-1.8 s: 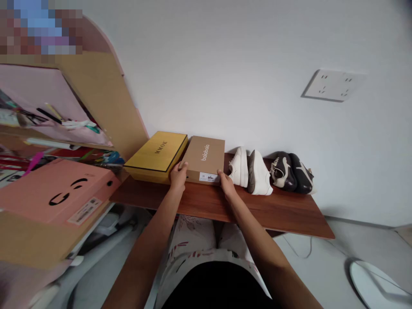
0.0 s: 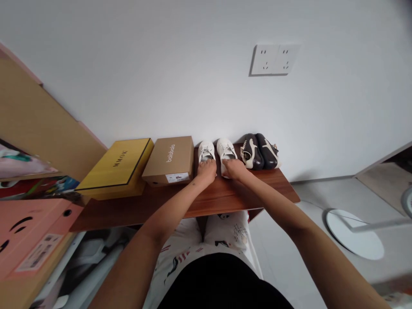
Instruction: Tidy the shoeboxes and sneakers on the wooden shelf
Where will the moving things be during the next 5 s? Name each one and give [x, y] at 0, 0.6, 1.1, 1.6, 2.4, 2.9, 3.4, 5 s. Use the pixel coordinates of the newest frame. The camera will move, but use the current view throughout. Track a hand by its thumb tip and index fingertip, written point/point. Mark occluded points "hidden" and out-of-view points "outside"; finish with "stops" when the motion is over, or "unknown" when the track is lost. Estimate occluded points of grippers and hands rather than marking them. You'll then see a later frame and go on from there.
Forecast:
yellow shoebox: [117, 167] [117, 167] [117, 167] [117, 167] [117, 167] [118, 169] [107, 161] [122, 168]
white sneaker: [206, 156] [207, 158] [208, 162] [208, 162] [208, 162] [208, 162] [208, 162] [215, 153]

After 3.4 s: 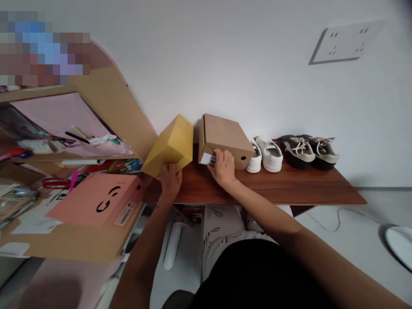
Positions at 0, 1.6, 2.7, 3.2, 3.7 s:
brown cardboard shoebox: [224, 142] [223, 150] stops
yellow shoebox: [170, 147] [179, 153] stops
white sneaker: [254, 157] [260, 145] [258, 150] stops
white sneaker: [269, 154] [280, 151] stops
black sneaker with cream stripe: [298, 151] [298, 151] [307, 145] [304, 150] [304, 150]
black sneaker with cream stripe: [323, 152] [323, 152] [332, 140] [323, 145] [322, 147]
left hand: [179, 172]/[175, 169] [253, 156]/[254, 157] [298, 148]/[299, 150] [306, 171]/[295, 161] [190, 179]/[186, 176]
right hand: [212, 164]/[216, 151] [291, 159]/[287, 162] [349, 154]/[342, 155] [341, 154]/[343, 154] [263, 178]/[262, 171]

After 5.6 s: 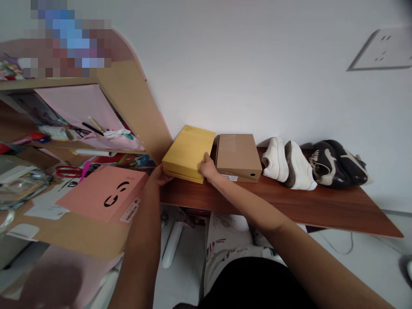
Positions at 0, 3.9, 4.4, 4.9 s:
left hand: [169, 163]/[173, 162] [171, 156]/[159, 152] unknown

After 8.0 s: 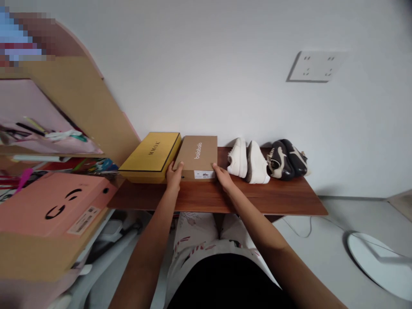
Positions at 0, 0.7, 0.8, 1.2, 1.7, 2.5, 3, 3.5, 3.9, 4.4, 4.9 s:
white sneaker: [237, 158] [237, 157] [237, 157] [238, 156] [231, 155] [230, 157] [229, 161] stops
white sneaker: [257, 164] [256, 162] [256, 162] [257, 161] [252, 158] [248, 159] stops
black sneaker with cream stripe: [279, 160] [279, 160] [279, 160] [279, 160] [279, 160] [279, 160] [278, 159] [272, 156] stops
black sneaker with cream stripe: [296, 159] [296, 159] [296, 159] [296, 159] [296, 159] [296, 159] [293, 156] [294, 157] [289, 154] stops
left hand: [182, 164]/[176, 161] [241, 171]/[229, 162] [241, 171]/[231, 164] [243, 169]/[235, 163] [241, 175]/[238, 166] [237, 176]/[235, 168] [277, 173]/[272, 163] unknown
right hand: [213, 165]/[210, 168] [256, 178]/[261, 172] [255, 178]/[258, 174] [258, 175]/[259, 169] [253, 177]/[253, 169] [245, 177]/[244, 168] [291, 163]/[294, 158] [293, 166]/[296, 166] [287, 173]/[290, 167] [285, 175]/[286, 168] [289, 171]/[289, 165]

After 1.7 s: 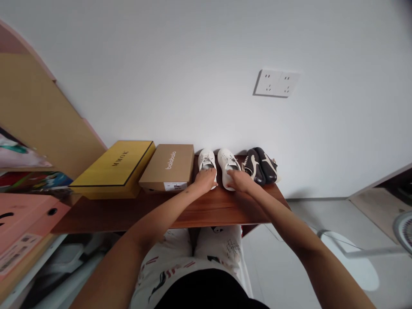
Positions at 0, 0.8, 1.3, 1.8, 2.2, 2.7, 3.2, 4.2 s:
black sneaker with cream stripe: [254, 166] [254, 166] [252, 168] [248, 164] [244, 162] [244, 164] [245, 164] [240, 171]
black sneaker with cream stripe: [268, 165] [268, 165] [266, 164] [267, 165] [262, 162] [261, 164] [262, 165] [258, 173]
left hand: [216, 185]/[213, 176] [213, 186]/[211, 178] [250, 182]/[246, 172] unknown
right hand: [228, 187]/[228, 178] [220, 186]/[220, 177] [263, 171]/[266, 166] [266, 174]/[268, 174] [260, 181]/[263, 174] [259, 182]/[260, 176] [262, 179]/[262, 173] [179, 177]/[178, 186]

